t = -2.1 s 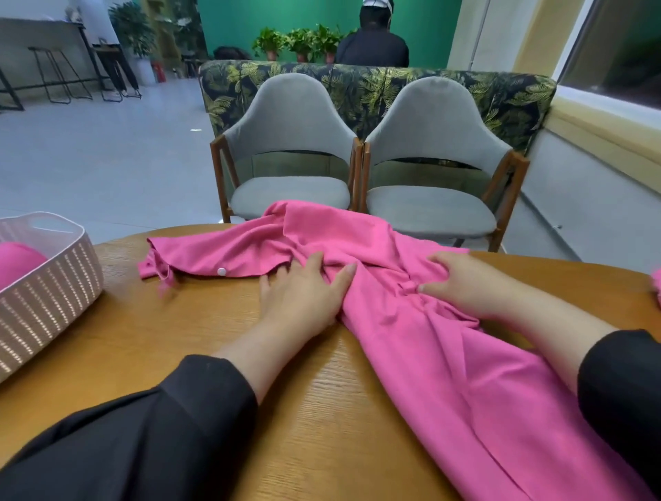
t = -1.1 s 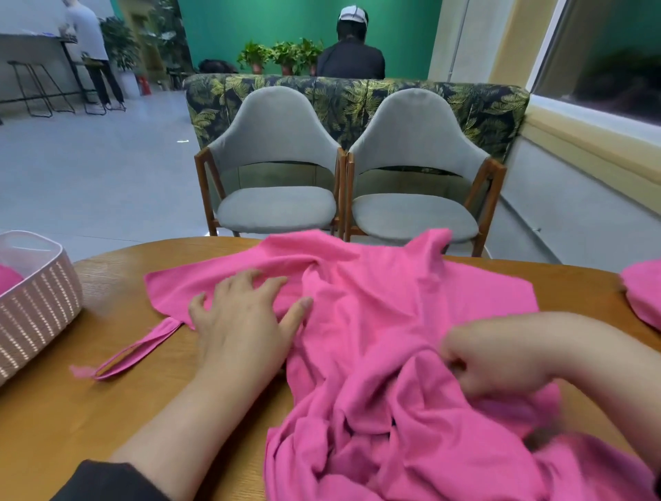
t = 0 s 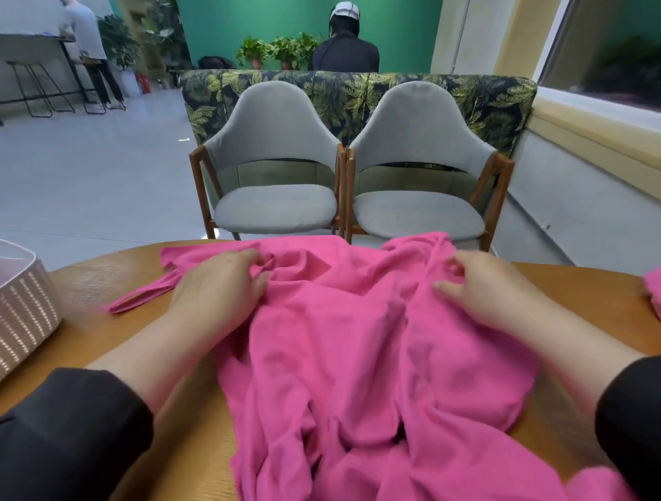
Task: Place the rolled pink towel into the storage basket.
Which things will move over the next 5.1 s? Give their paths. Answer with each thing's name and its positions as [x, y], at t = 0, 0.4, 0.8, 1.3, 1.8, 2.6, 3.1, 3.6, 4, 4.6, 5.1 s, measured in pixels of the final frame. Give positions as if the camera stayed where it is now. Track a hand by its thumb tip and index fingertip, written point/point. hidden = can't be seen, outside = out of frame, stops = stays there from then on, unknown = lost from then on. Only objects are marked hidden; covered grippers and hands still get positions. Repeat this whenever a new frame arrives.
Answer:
large pink towel with white tag: [367, 356] [374, 340] [395, 373] [423, 345] [424, 383] [402, 401] [403, 401] [417, 403] [372, 412] [372, 377] [390, 356]
left hand: [267, 269]/[262, 259] [254, 225]/[264, 220] [321, 283]/[294, 269] [282, 231]/[280, 225] [331, 284]/[380, 288] [341, 338]/[344, 357] [244, 299]/[257, 310] [401, 433]/[380, 393] [293, 367]/[276, 387] [419, 273]/[413, 279] [440, 278]/[424, 270]
right hand: [432, 285]/[446, 263] [493, 235]/[496, 243] [433, 309]/[480, 344] [459, 234]/[462, 240] [394, 311]/[415, 253] [380, 317]/[379, 277] [498, 300]/[481, 286] [443, 331]/[418, 299] [528, 302]/[495, 298] [510, 278]/[499, 286] [529, 255]/[508, 245]

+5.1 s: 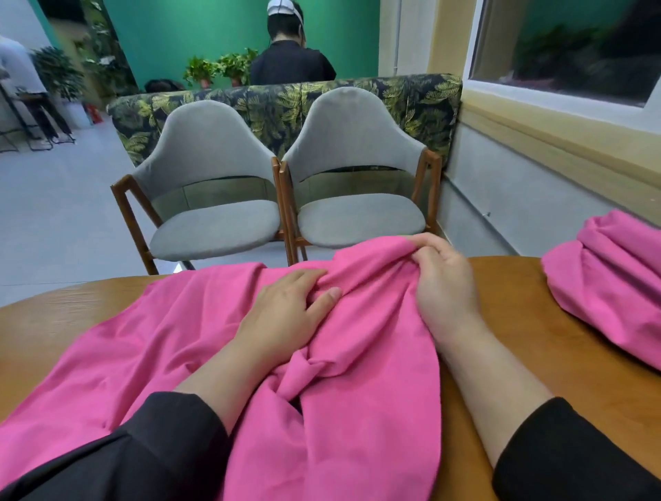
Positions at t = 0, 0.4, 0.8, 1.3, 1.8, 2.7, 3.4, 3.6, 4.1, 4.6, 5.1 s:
large pink towel with white tag: [289, 382] [285, 380] [281, 378] [281, 384] [281, 402] [276, 438] [290, 404] [294, 400] [299, 390] [280, 410] [296, 404]
left hand: [337, 290]/[330, 282] [320, 310]/[314, 322] [336, 308]/[336, 290] [341, 305]/[340, 275] [311, 281]/[306, 296] [122, 340]/[147, 313] [142, 289]/[140, 290] [166, 287]/[165, 289] [140, 270]/[141, 269] [197, 407]/[185, 391] [197, 331]/[190, 340]
right hand: [417, 256]/[394, 249] [377, 282]/[380, 291] [417, 238]/[408, 220] [418, 259]/[423, 234] [412, 339]/[407, 292] [373, 312]/[375, 288] [402, 267]/[409, 274] [394, 261]/[400, 268] [405, 248]/[412, 249] [360, 366]/[368, 363] [373, 319]/[383, 323]

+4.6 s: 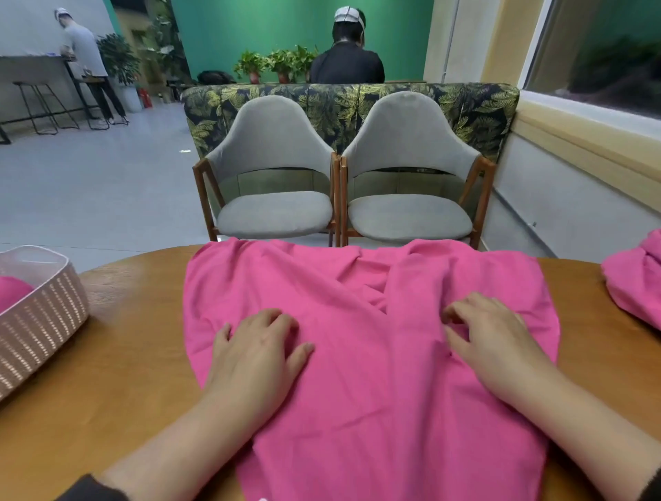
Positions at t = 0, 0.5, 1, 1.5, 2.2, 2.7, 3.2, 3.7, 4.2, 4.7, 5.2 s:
large pink towel with white tag: [372, 356] [375, 358] [376, 369] [375, 405] [393, 456] [342, 428] [307, 429] [276, 465] [288, 440] outside [371, 465]
left hand: [310, 344]/[294, 333] [297, 290]/[292, 296] [280, 268]/[272, 260] [302, 403]/[286, 399] [206, 435]/[215, 375] [98, 443]/[95, 384] outside/[67, 433] outside/[149, 476] outside outside [366, 416]/[386, 389]
right hand: [440, 330]/[443, 330] [444, 298]/[452, 302] [454, 276]/[457, 286] outside/[427, 455] outside outside/[242, 453] outside outside outside/[560, 480] outside outside/[597, 482]

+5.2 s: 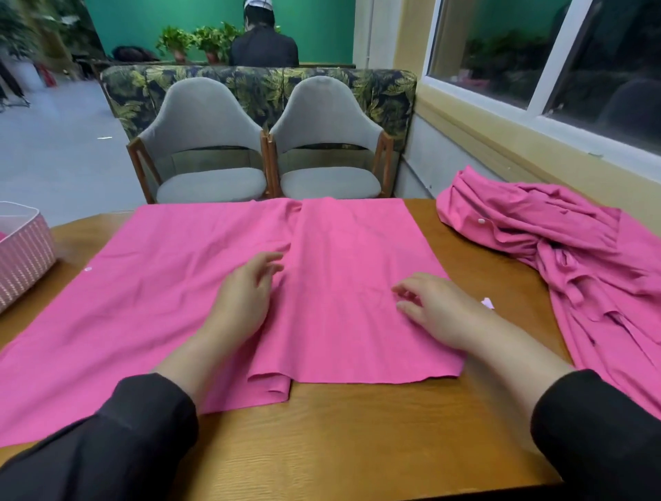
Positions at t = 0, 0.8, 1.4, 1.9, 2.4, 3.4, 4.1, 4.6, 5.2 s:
large pink towel with white tag: [274, 300] [267, 297] [282, 275] [286, 265] [280, 266] [287, 265] [289, 270] [278, 282] [260, 293]
left hand: [269, 274]/[281, 261] [245, 284]/[238, 279] [252, 212]/[257, 211] [257, 200]/[257, 205] [220, 198]/[219, 203] [305, 224]/[298, 210] [309, 228]/[301, 213] [303, 223]/[298, 217] [399, 390]/[398, 369]
right hand: [398, 304]/[393, 293] [377, 290]/[380, 291] [333, 211]/[328, 208] [335, 199]/[328, 193] [332, 192]/[333, 202] [323, 217]/[335, 204] [393, 214]/[396, 224] [392, 236]/[398, 229] [425, 363]/[443, 352]

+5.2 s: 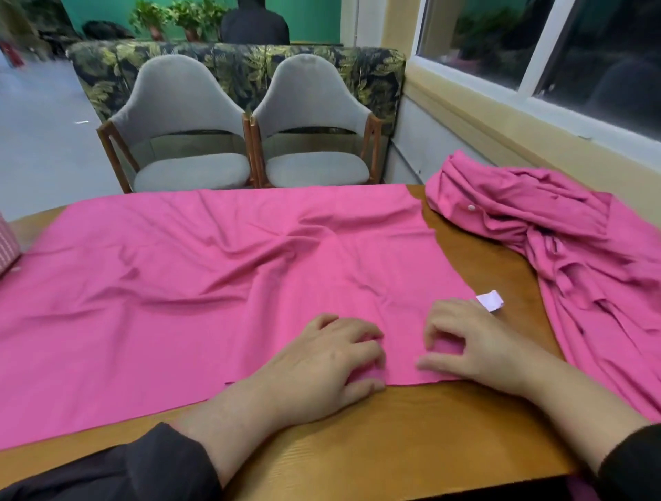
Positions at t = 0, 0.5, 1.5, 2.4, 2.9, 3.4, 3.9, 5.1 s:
large pink towel with white tag: [238, 289] [257, 292] [269, 294] [270, 311] [216, 302] [178, 310] [164, 318] [205, 302]
left hand: [385, 386]/[384, 365] [414, 400]/[411, 371] [430, 404]/[445, 375] [277, 327]/[278, 293] [83, 392]/[104, 348] outside outside outside
right hand: [411, 358]/[430, 345] [470, 369]/[471, 369] [520, 337]/[498, 342] [332, 328]/[331, 329] [126, 383]/[135, 336] [110, 404]/[128, 342] [88, 423]/[125, 361] [54, 399]/[82, 396]

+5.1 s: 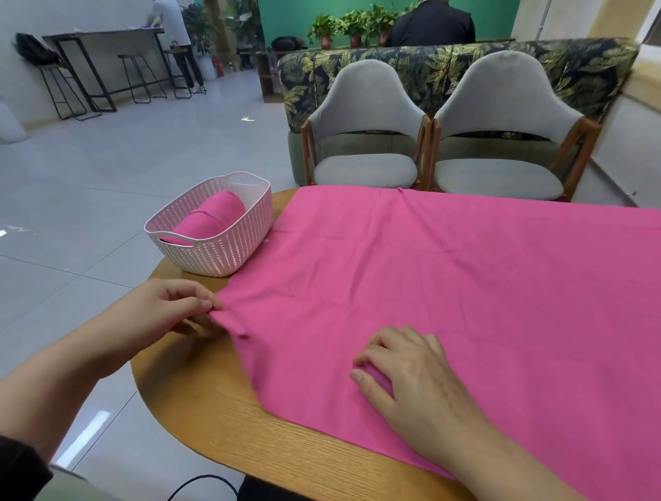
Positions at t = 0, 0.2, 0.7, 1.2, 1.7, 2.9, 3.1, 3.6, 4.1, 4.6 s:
large pink towel with white tag: [465, 310] [466, 310] [483, 315] [486, 319] [534, 332] [550, 346] [546, 342] [520, 342] [524, 332] [484, 305]
left hand: [218, 307]/[224, 312] [196, 314]/[233, 299] [298, 249]/[289, 264] [309, 260]/[312, 262] [466, 252]/[442, 267] [518, 285]/[490, 298] [512, 280]/[488, 297] [510, 279]/[489, 296] [508, 259]/[508, 268] [456, 219]/[444, 227]
right hand: [352, 367]/[353, 368] [352, 367]/[353, 369] [356, 361]/[356, 368] [360, 358]/[361, 366] [433, 335]/[432, 352] outside outside outside/[633, 318] [616, 295]/[614, 302] [532, 211]/[533, 216]

